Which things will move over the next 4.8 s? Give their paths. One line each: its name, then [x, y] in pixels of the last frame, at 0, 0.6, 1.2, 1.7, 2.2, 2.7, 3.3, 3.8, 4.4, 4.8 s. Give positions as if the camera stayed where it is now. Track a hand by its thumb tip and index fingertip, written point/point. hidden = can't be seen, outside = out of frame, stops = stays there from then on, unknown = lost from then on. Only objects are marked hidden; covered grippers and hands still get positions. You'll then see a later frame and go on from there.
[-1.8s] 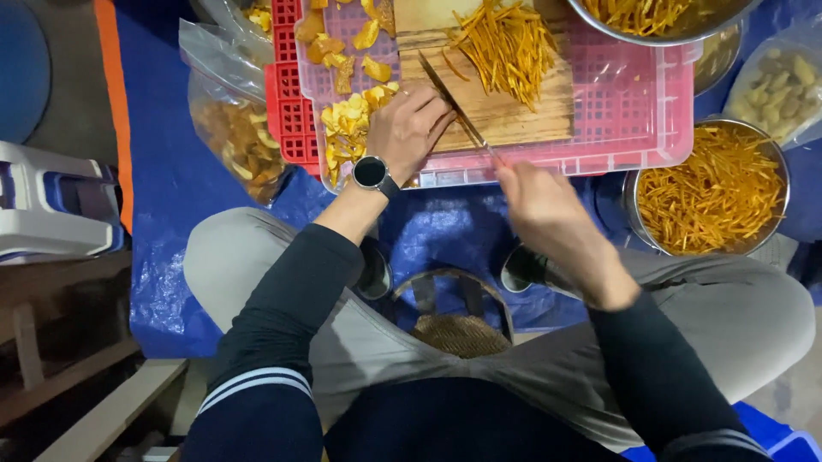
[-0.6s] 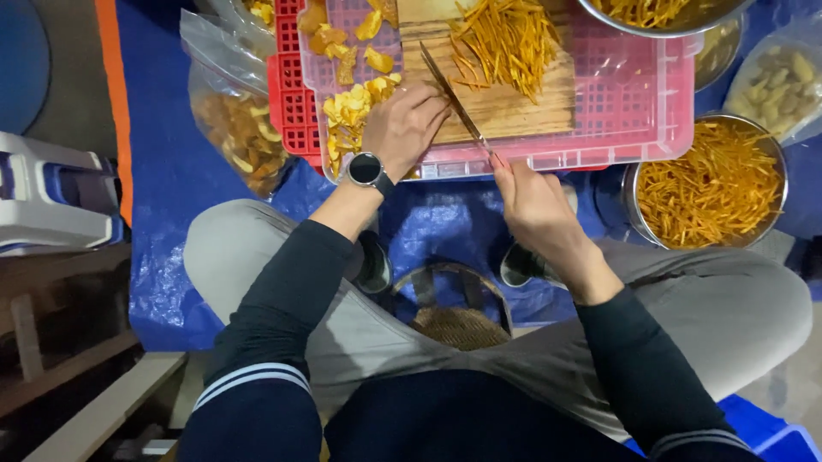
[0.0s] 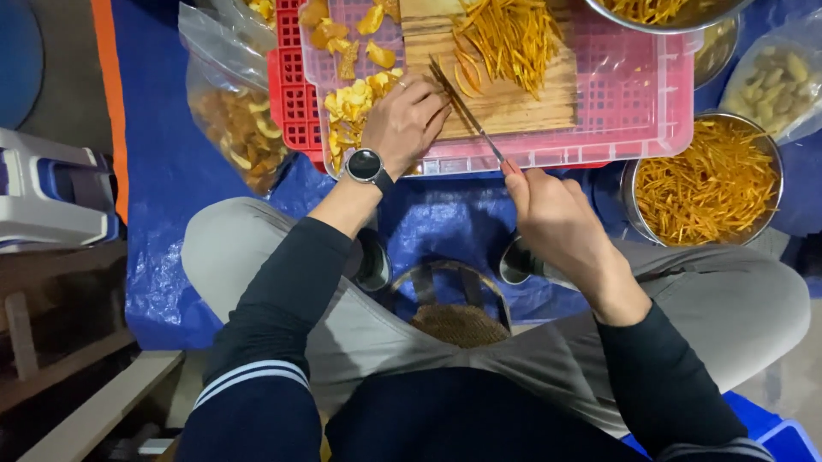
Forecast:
knife with pink handle: [491, 145] [531, 124] [556, 122] [531, 130] [523, 127] [525, 134] [533, 132] [531, 141] [534, 144] [535, 151]
left hand: [448, 106]/[442, 105] [455, 107]/[457, 98] [460, 95]/[473, 85] [325, 59]/[334, 44] [346, 57]/[353, 32] [331, 51]/[332, 16] outside outside outside outside
right hand: [509, 177]/[519, 188] [545, 163]/[554, 180] [570, 160]/[585, 182] [551, 158]/[558, 190] [537, 158]/[560, 187] [531, 167]/[546, 178] [544, 171]/[548, 170] [538, 182]/[559, 192] [541, 183]/[564, 195] [543, 189]/[572, 199]

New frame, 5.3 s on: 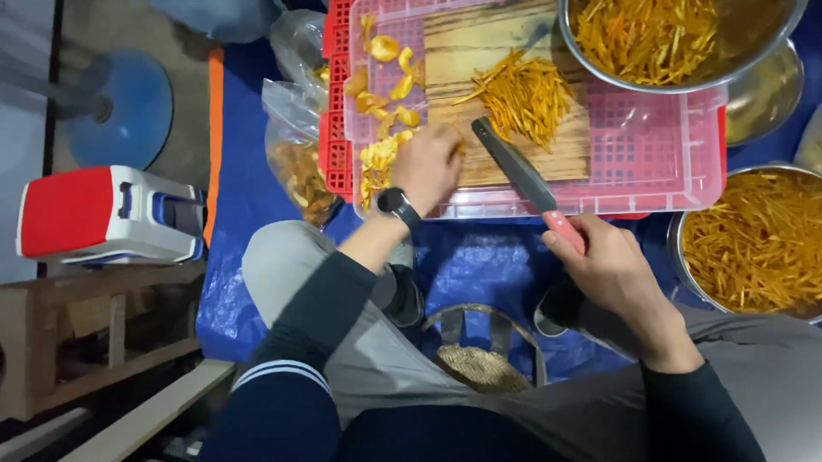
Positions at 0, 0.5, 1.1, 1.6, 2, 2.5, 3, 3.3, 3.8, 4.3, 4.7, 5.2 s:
knife with pink handle: [541, 199] [539, 198] [532, 199] [527, 201] [526, 207] [535, 208] [523, 235] [502, 226] [511, 217] [515, 214] [522, 217] [524, 205]
piece of orange peel: [356, 82] [358, 83] [430, 142] [453, 144] [444, 145] [456, 140] [431, 141] [436, 144] [463, 143] stops
left hand: [454, 153]/[457, 141] [354, 78]/[344, 78] [428, 137]/[441, 136] [446, 143]/[459, 129] [443, 148]/[451, 132] [460, 138]/[474, 134] [427, 148]/[432, 136] [432, 149]/[432, 139] [466, 148]/[452, 143] [461, 148]/[462, 144] [466, 158]/[465, 154] [470, 155]/[465, 152]
right hand: [544, 237]/[562, 236] [545, 232]/[556, 227] [543, 224]/[554, 255] [542, 224]/[553, 259] [542, 230]/[542, 260] [550, 228]/[539, 254] [539, 250]/[528, 285] [513, 245]/[504, 282] [522, 239]/[508, 271] [530, 236]/[517, 265] [540, 241]/[535, 270] [543, 228]/[537, 259]

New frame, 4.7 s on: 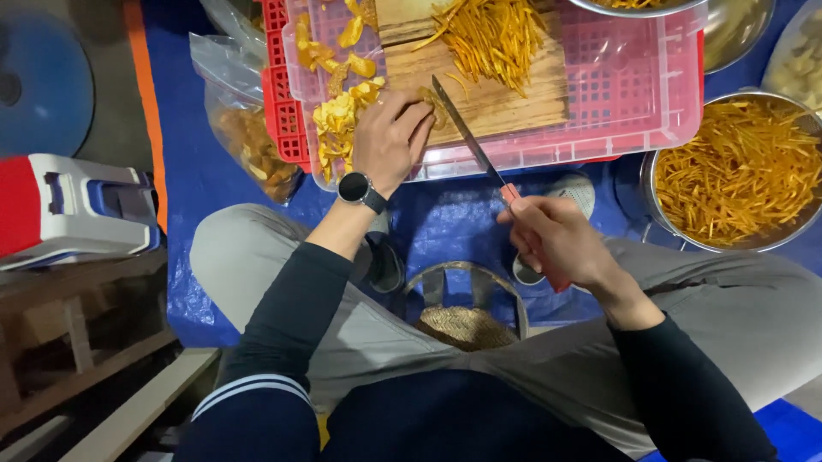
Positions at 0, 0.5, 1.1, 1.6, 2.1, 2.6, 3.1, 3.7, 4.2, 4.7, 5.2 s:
knife with pink handle: [497, 177] [498, 163] [491, 165] [466, 148] [487, 148] [472, 155] [485, 147] [472, 156] [482, 166] [486, 166] [519, 135]
piece of orange peel: [437, 113] [426, 89] [422, 77] [407, 89] [393, 103] hidden hidden hidden hidden hidden hidden
left hand: [431, 115]/[430, 110] [435, 111]/[430, 108] [432, 109]/[425, 112] [430, 111]/[423, 114] [430, 113]/[426, 115] [429, 112]/[425, 115] [429, 112]/[421, 119] [427, 125]/[422, 121] [424, 129]/[421, 122] [420, 130]/[419, 121] [459, 109]/[458, 89]
right hand: [518, 201]/[514, 233] [520, 187]/[515, 221] [507, 197]/[516, 223] [484, 173]/[509, 201] [505, 169]/[529, 209] [489, 167]/[528, 204] [499, 168]/[520, 214] [491, 173]/[514, 210] [501, 186]/[511, 226] [501, 181]/[530, 223] [532, 152]/[536, 204]

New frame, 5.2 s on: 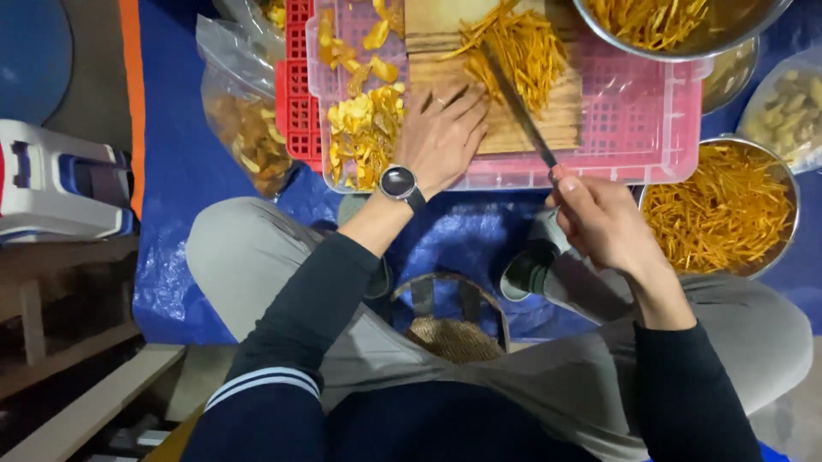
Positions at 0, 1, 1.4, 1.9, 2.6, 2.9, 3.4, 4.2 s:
knife with pink handle: [547, 155] [540, 154] [541, 157] [546, 160] [544, 161] [545, 162] [544, 172] [532, 166]
piece of orange peel: hidden hidden hidden hidden [361, 52] [364, 43] [369, 27] [465, 88]
left hand: [483, 122]/[483, 103] [355, 63]/[370, 61] [344, 53]/[362, 41] [374, 74]/[352, 67] [350, 41]/[354, 40] [372, 43]/[362, 37] [358, 27]/[369, 27] [461, 88]/[458, 86]
right hand: [559, 173]/[556, 224] [554, 166]/[542, 214] [557, 172]/[547, 218] [556, 175]/[563, 228] [559, 184]/[580, 232] [559, 187]/[579, 233] [556, 193]/[570, 238] [543, 185]/[540, 221]

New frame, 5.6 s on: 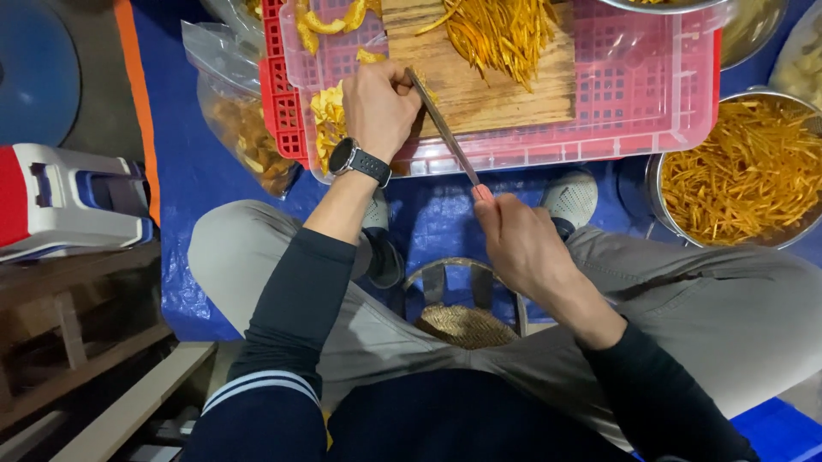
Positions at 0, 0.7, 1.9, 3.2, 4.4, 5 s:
knife with pink handle: [470, 173] [469, 155] [459, 189] [482, 163] [475, 157] [472, 158]
piece of orange peel: [423, 90] [423, 92] hidden [432, 104] [421, 97] [422, 99]
left hand: [401, 90]/[412, 99] [416, 93]/[414, 84] [343, 87]/[342, 87] [429, 106]/[427, 101] [426, 105]/[422, 110] [425, 104]/[422, 109]
right hand: [481, 201]/[494, 230] [483, 184]/[493, 216] [462, 202]/[482, 251] [497, 186]/[504, 237] [496, 190]/[503, 215] [486, 189]/[501, 231]

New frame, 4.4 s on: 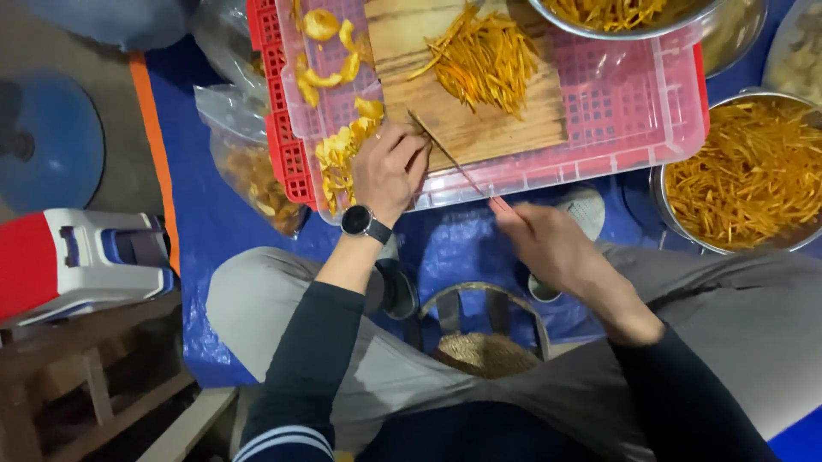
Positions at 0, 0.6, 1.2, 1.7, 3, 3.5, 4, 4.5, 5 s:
knife with pink handle: [479, 189] [477, 191] [473, 188] [517, 164] [509, 176] stops
piece of orange peel: [306, 85] [306, 85] [306, 85] [306, 85] [311, 93] [283, 77] [387, 125] [425, 133] [429, 138]
left hand: [428, 144]/[425, 149] [427, 144]/[424, 148] [425, 144]/[422, 151] [451, 126]/[449, 125] [319, 113]/[308, 59] [268, 80]/[280, 65] [368, 112]/[376, 96] [395, 130]/[401, 108] [345, 50]/[356, 35]
right hand: [503, 219]/[513, 241] [493, 219]/[513, 258] [495, 215]/[511, 245] [533, 195]/[541, 240] [523, 194]/[535, 234] [524, 200]/[544, 243] [520, 204]/[537, 242] [520, 204]/[536, 241] [517, 202]/[547, 240]

